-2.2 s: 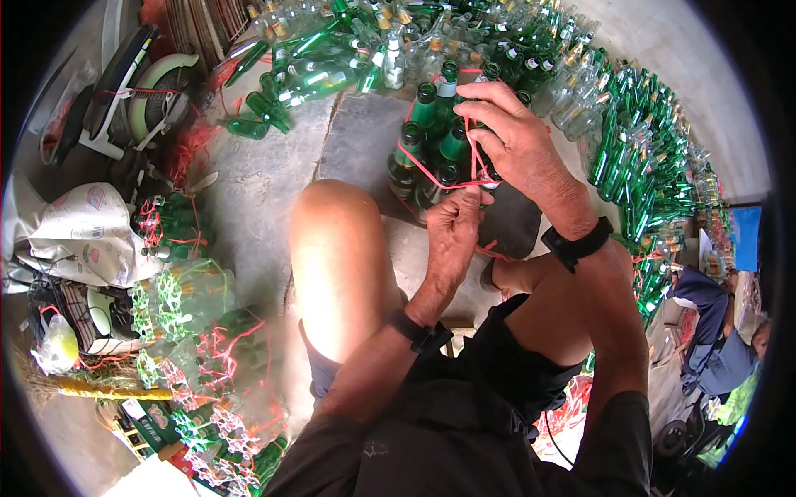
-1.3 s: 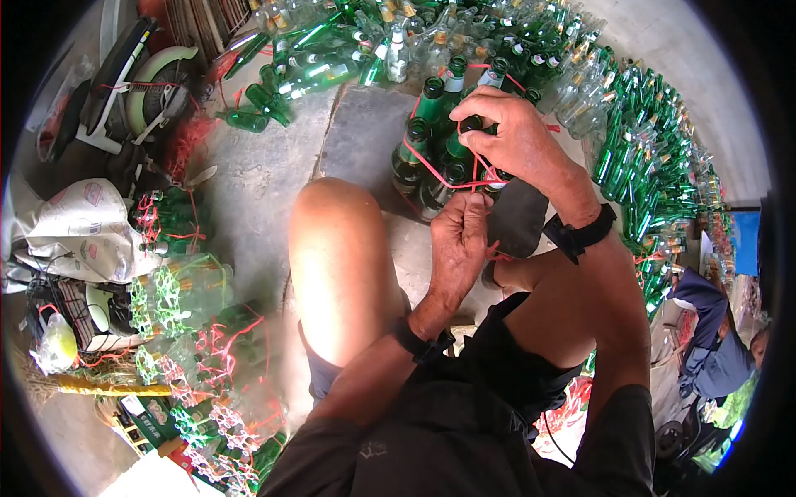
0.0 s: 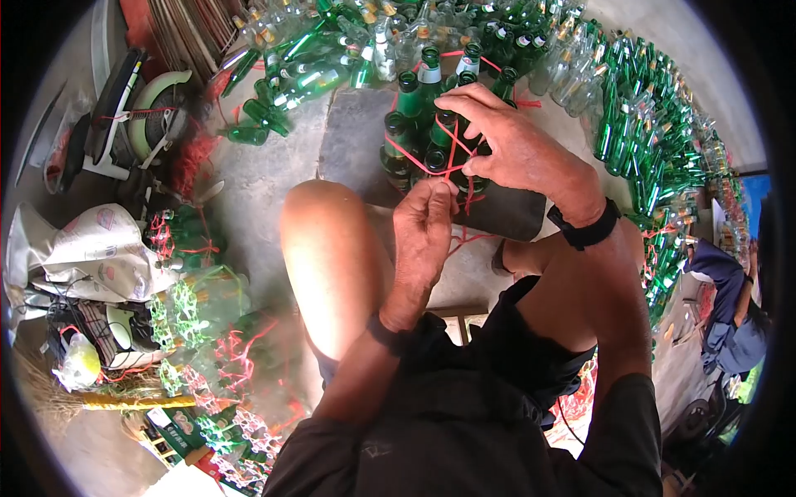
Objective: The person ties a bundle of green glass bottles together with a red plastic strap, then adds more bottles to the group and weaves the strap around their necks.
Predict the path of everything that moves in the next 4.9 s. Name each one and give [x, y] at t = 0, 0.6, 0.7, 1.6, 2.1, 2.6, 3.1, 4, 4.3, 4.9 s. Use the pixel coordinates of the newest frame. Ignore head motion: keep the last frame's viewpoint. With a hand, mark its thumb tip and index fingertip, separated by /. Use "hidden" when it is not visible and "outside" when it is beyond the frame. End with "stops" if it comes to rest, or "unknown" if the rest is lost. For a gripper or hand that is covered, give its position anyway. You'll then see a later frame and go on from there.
red plastic strap: [449, 166] [449, 165] [449, 166] [455, 151] [454, 147] [453, 146] [454, 147] [430, 161] stops
left hand: [448, 185]/[460, 194] [445, 182]/[448, 195] [445, 186]/[450, 196] [445, 172]/[442, 178] [436, 118]/[425, 129] [432, 120]/[421, 127] [429, 125]/[417, 133] [400, 140]/[400, 138] [391, 138]/[391, 140] [399, 156]/[398, 148]
right hand: [473, 161]/[444, 106] [470, 151]/[446, 106] [470, 150]/[446, 106] [473, 144]/[449, 111] [471, 140]/[451, 110] [474, 140]/[452, 110] [470, 139]/[450, 105] [460, 146]/[457, 123] [461, 153]/[458, 126] [451, 145]/[450, 119]

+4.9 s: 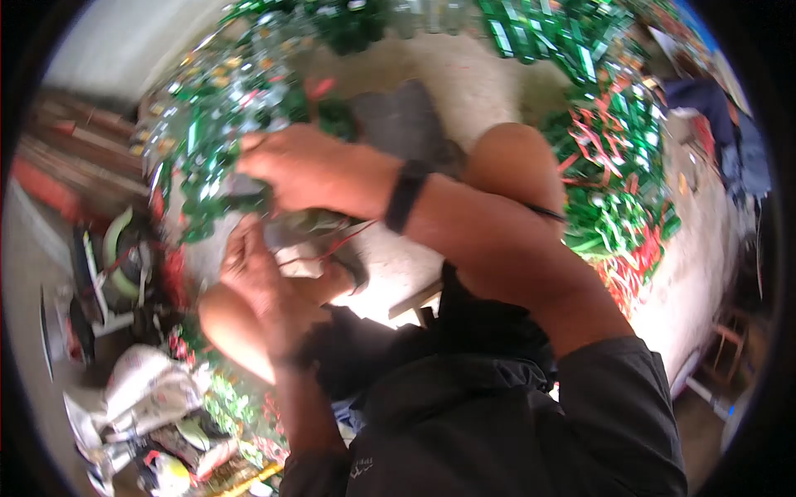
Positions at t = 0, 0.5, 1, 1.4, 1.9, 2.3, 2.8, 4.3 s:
red plastic strap: [271, 214] [277, 190] [277, 195] [271, 222] [277, 206] [274, 205] [266, 202] [263, 188]
left hand: [253, 221]/[251, 214] [266, 227]/[268, 221] [266, 223]/[273, 217] [276, 223]/[281, 218] [274, 204]/[280, 203] [269, 199]/[282, 207] [265, 198]/[281, 204] [268, 205]/[277, 198]
right hand: [273, 190]/[252, 175] [274, 174]/[246, 170] [286, 175]/[244, 166] [268, 190]/[245, 202] [281, 187]/[274, 202] [277, 176]/[270, 190] [256, 178]/[255, 179] [252, 141]/[251, 145]

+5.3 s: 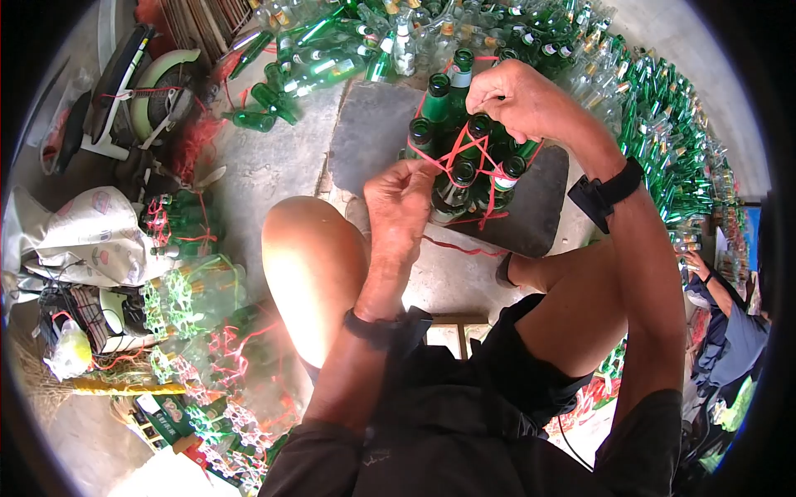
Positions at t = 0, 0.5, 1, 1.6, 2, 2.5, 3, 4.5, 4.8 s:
red plastic strap: [453, 154] [447, 156] [445, 154] [433, 151] [439, 146] [436, 139] [431, 143] [444, 146] [441, 146]
left hand: [430, 164]/[440, 166] [419, 158]/[422, 168] [412, 152]/[414, 162] [406, 154]/[408, 165] [412, 143]/[408, 145] [416, 102]/[420, 102] [406, 114]/[404, 117] [418, 128]/[414, 129] [423, 126]/[414, 130]
right hand: [496, 105]/[478, 110] [453, 177]/[468, 119] [452, 173]/[467, 109] [450, 156]/[468, 134] [450, 152]/[472, 130] [451, 153]/[468, 119] [455, 153]/[471, 130] [455, 124]/[451, 124] [451, 124]/[431, 114]

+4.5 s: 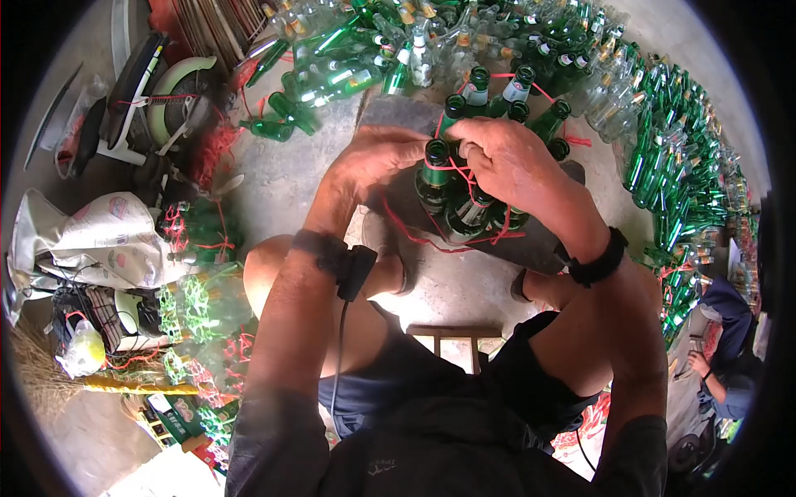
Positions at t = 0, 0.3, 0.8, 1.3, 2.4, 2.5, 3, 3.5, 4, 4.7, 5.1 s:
red plastic strap: [460, 168] [458, 167] [459, 169] [459, 170] [459, 167] [459, 168] [468, 161] stops
left hand: [434, 150]/[431, 149] [440, 148]/[431, 150] [439, 143]/[434, 148] [451, 144]/[442, 145] [447, 137]/[446, 143] [446, 139]/[446, 144] [446, 141]/[446, 149] [443, 131]/[445, 140] [435, 142]/[438, 137] [415, 142]/[416, 138] [416, 148]/[415, 145]
right hand: [472, 147]/[468, 146] [467, 145]/[447, 135] [463, 152]/[446, 139] [461, 154]/[456, 146] [454, 134]/[463, 135] [458, 133]/[466, 131] [479, 150]/[494, 153] [503, 138]/[517, 145] [521, 137]/[514, 142] [523, 154]/[523, 154] [526, 151]/[525, 155]

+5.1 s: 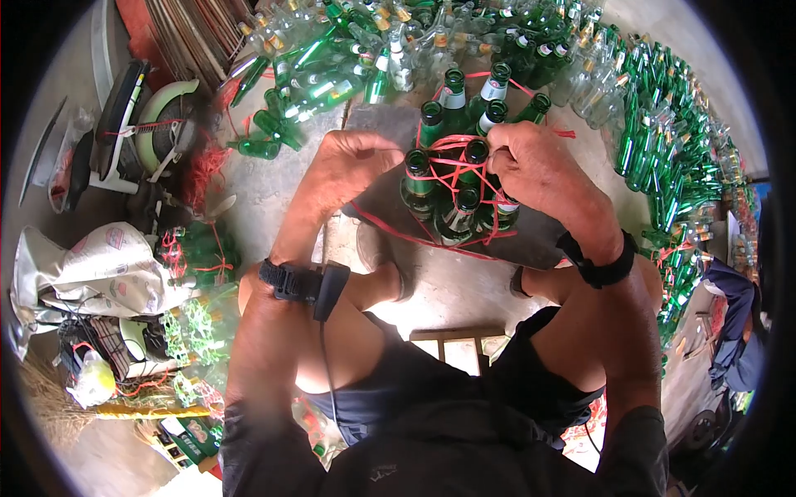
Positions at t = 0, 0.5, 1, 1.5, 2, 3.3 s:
left hand: [397, 159]/[396, 156] [395, 159]/[397, 161] [401, 161]/[409, 155] [401, 157]/[406, 155] [403, 137]/[404, 137] [409, 125]/[433, 96]
right hand: [507, 151]/[507, 155] [498, 161]/[497, 152] [484, 167]/[477, 138] [489, 163]/[486, 146] [486, 167]/[477, 136] [489, 177]/[501, 160]

